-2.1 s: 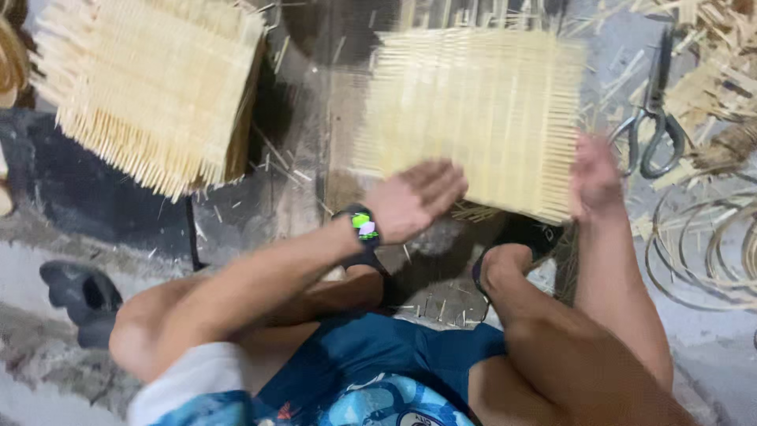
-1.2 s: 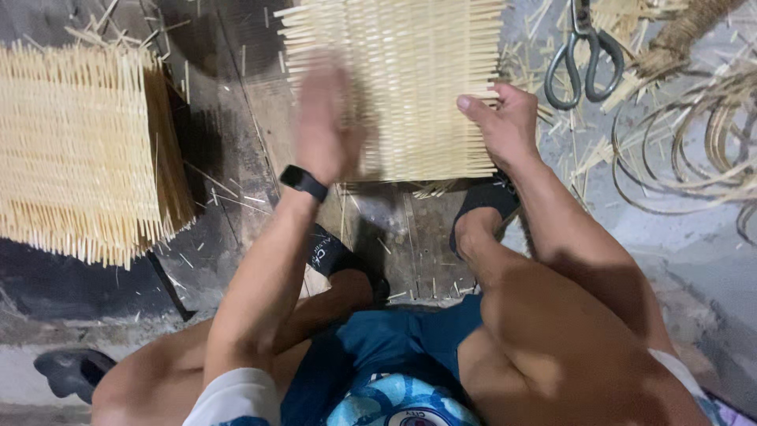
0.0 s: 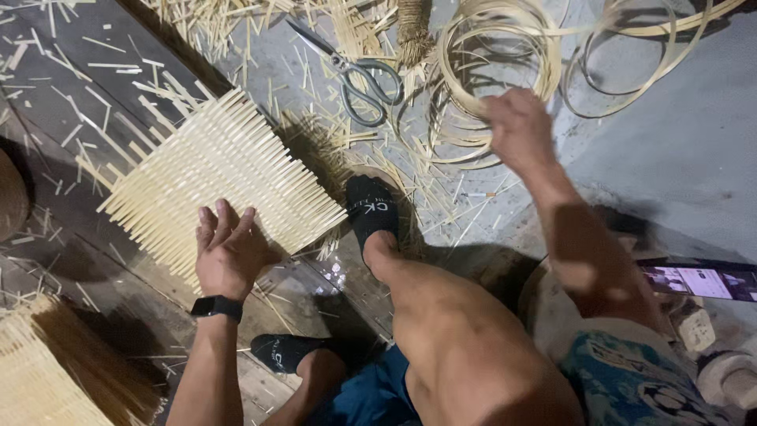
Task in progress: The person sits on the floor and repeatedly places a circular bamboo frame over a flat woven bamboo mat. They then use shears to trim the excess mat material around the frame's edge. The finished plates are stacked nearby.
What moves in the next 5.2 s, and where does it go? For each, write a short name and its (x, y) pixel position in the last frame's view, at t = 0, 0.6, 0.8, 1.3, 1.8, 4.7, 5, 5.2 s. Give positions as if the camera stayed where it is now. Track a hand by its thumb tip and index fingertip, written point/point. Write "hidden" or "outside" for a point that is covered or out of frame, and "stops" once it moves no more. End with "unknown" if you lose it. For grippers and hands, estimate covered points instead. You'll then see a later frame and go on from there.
woven bamboo mat: (219, 189) (220, 187) (219, 188) (219, 207) (219, 207) (268, 176) (261, 162) (235, 185)
thin bamboo hoop: (617, 62) (623, 60) (622, 59) (276, 144) (152, 316) (219, 220) (219, 203) (196, 213)
left hand: (279, 253)/(250, 212) (280, 256)/(252, 209) (279, 257)/(253, 210) (181, 173)/(243, 166) (84, 267)/(129, 282) unknown
right hand: (499, 115)/(483, 105) (563, 78)/(563, 89) (560, 76)/(562, 77) (396, 166)/(392, 159) (189, 124)/(236, 147) (301, 246)/(240, 200) (298, 247)/(243, 210) (244, 212)/(217, 179)

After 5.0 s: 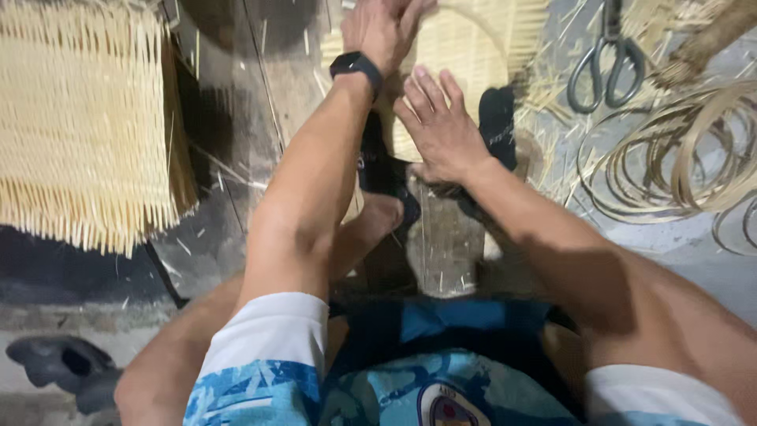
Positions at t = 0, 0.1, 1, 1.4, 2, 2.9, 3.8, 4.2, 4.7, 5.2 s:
woven bamboo mat: (455, 59) (433, 64) (424, 88) (450, 33) (414, 84) (427, 89) (431, 110) (430, 104) stops
thin bamboo hoop: (440, 77) (440, 76) (424, 89) (449, 44) (409, 93) (428, 98) (430, 114) (431, 107) stops
large metal shears: (609, 47) (609, 47) (609, 47) (609, 47) (596, 40) (508, 88) (524, 68) (522, 64) (523, 68) (511, 67)
round wooden mold with handle: hidden hidden hidden hidden (409, 86) (427, 94) (430, 113) (430, 107) (432, 100) (436, 104)
right hand: (416, 163)/(404, 92) (420, 97)/(425, 45) outside/(460, 35) (714, 23)/(723, 34) (570, 91)/(608, 65) (525, 114)/(542, 97) (530, 81)/(558, 76) (541, 78)/(551, 71) (533, 77)/(557, 71) (531, 82)/(552, 55)

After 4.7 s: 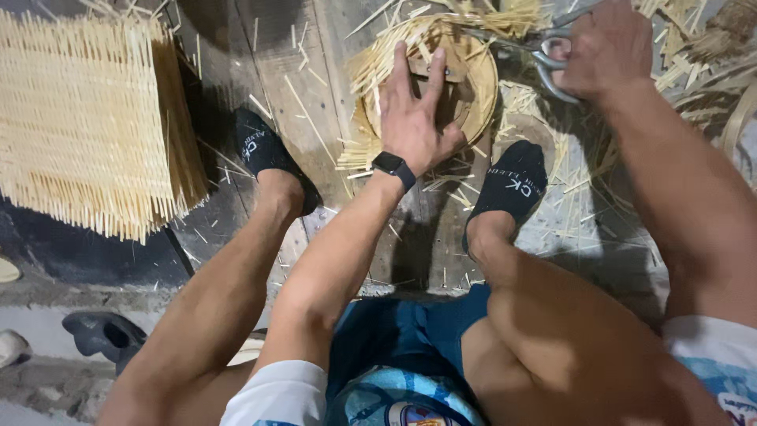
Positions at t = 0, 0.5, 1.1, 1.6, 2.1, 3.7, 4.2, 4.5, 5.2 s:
woven bamboo mat: (426, 92) (428, 92) (428, 89) (433, 94) (426, 96) (429, 106) (432, 119) (432, 116) (434, 110)
thin bamboo hoop: (428, 92) (433, 94) (432, 91) (436, 96) (426, 98) (429, 106) (432, 119) (432, 116) (434, 110)
large metal shears: (535, 47) (520, 47) (518, 55) (507, 49) (509, 52) (636, 50) (538, 65) stops
round wooden mold with handle: (432, 88) (436, 91) (435, 91) (434, 96) (431, 98) (430, 107) (428, 120) stops
left hand: (452, 127)/(442, 49) (440, 144)/(461, 63) (468, 94)/(391, 54) (464, 119)/(448, 80) (453, 138)/(446, 81) (444, 83)/(440, 39) (452, 45)/(450, 39) (463, 44)/(446, 38) (376, 95)/(369, 94)
right hand: (547, 57)/(575, 49) (544, 63)/(567, 31) (536, 79)/(579, 55) (539, 77)/(551, 55) (535, 68)/(550, 51) (608, 51)/(639, 15) (484, 119)/(492, 120) (486, 108)/(492, 118) (492, 117)/(500, 112)

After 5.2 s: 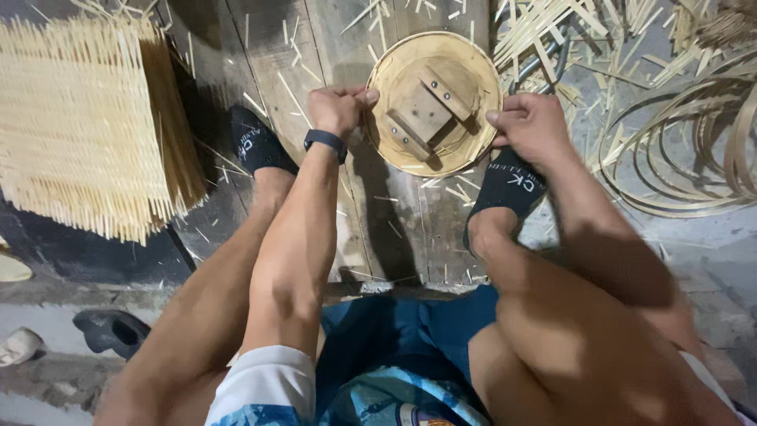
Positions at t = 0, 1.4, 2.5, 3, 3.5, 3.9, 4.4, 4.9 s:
woven bamboo mat: (433, 104) (440, 41) outside hidden hidden hidden hidden hidden
woven bamboo mat: (73, 124) (73, 124) (73, 124) (73, 124) (73, 124) (80, 119) (213, 43) (425, 60)
thin bamboo hoop: (433, 104) (440, 41) outside hidden hidden hidden hidden hidden
round wooden mold with handle: (428, 109) (470, 80) (449, 73) (437, 81) (436, 79) (424, 68) (413, 72) hidden
left hand: (373, 91)/(366, 89) (407, 89)/(404, 58) (273, 24)/outside unknown
right hand: (492, 110)/(500, 105) (454, 100)/(482, 53) (496, 102)/(471, 74) (549, 87)/(505, 97) (498, 90)/(499, 71) (472, 97)/(479, 64) (538, 65)/(507, 59) (480, 80)/(485, 62)

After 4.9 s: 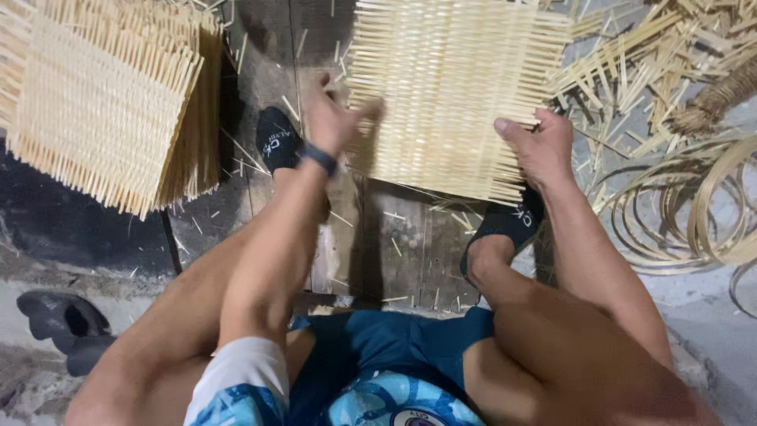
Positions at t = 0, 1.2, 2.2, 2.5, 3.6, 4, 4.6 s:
woven bamboo mat: (455, 97) (422, 82) (443, 120) stops
thin bamboo hoop: hidden (732, 200) (632, 83) (525, 86) (462, 114) (461, 98) (445, 110)
bundle of bamboo hoops: (688, 204) (717, 208) (699, 217) stops
left hand: (378, 115)/(346, 105) (406, 157)/(430, 124) (440, 10)/outside (382, 38)/(397, 75) (346, 27)/(352, 66) (344, 43)/(350, 78) (361, 72)/(364, 75)
right hand: (496, 124)/(502, 111) (681, 181)/(702, 182) outside (719, 10)/(708, 65) (594, 46)/(553, 81) (612, 64)/(557, 71) (525, 88)/(529, 78)

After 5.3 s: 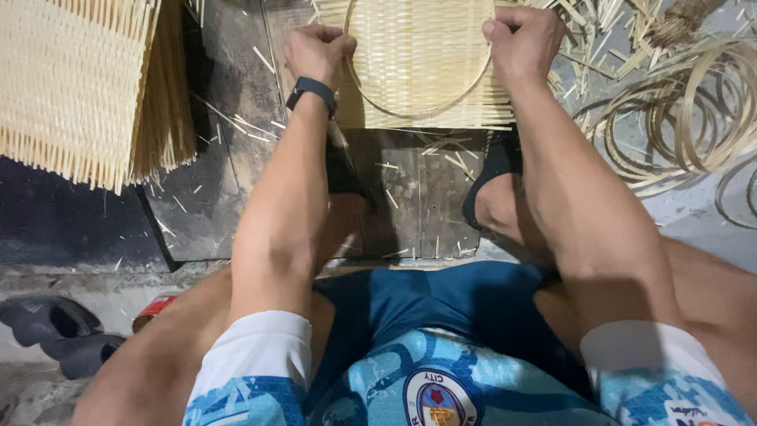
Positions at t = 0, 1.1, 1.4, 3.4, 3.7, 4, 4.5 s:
woven bamboo mat: (420, 50) (416, 46) (416, 58) outside (430, 7) (421, 6) (421, 11)
left hand: (353, 31)/(343, 26) (356, 40)/(346, 36) (352, 36)/(348, 34) outside outside outside outside
right hand: (485, 17)/(492, 8) (487, 30)/(498, 28) (493, 39)/(506, 31) outside outside outside outside

